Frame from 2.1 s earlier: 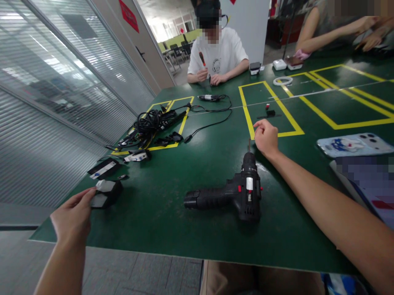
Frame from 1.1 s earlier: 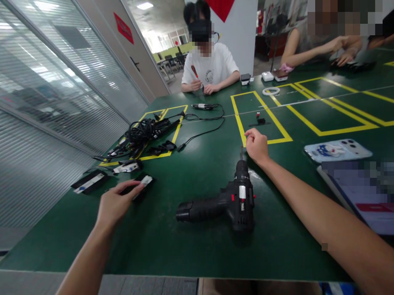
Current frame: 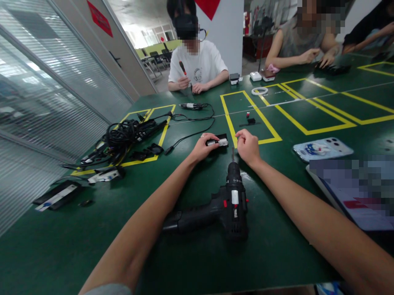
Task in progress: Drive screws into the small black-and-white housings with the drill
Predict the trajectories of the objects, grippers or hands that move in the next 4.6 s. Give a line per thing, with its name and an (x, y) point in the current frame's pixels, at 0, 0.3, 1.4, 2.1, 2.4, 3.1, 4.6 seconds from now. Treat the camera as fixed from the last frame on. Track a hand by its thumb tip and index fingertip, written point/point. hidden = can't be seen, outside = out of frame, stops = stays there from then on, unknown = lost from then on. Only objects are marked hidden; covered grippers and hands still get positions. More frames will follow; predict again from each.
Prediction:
black cordless drill: (222, 206) (222, 206) (232, 190) (277, 145) (275, 160) (263, 170) (259, 173)
left hand: (219, 145)/(219, 141) (218, 145)/(219, 141) (215, 223)/(214, 184) (222, 146)/(217, 137) (221, 143)/(221, 139) (220, 141)/(221, 139) (217, 146)/(220, 140)
right hand: (242, 138)/(234, 137) (242, 138)/(235, 137) (259, 146)/(255, 137) (253, 148)/(254, 147) (251, 163)/(250, 164) (242, 174)/(242, 176) (238, 177)/(241, 184)

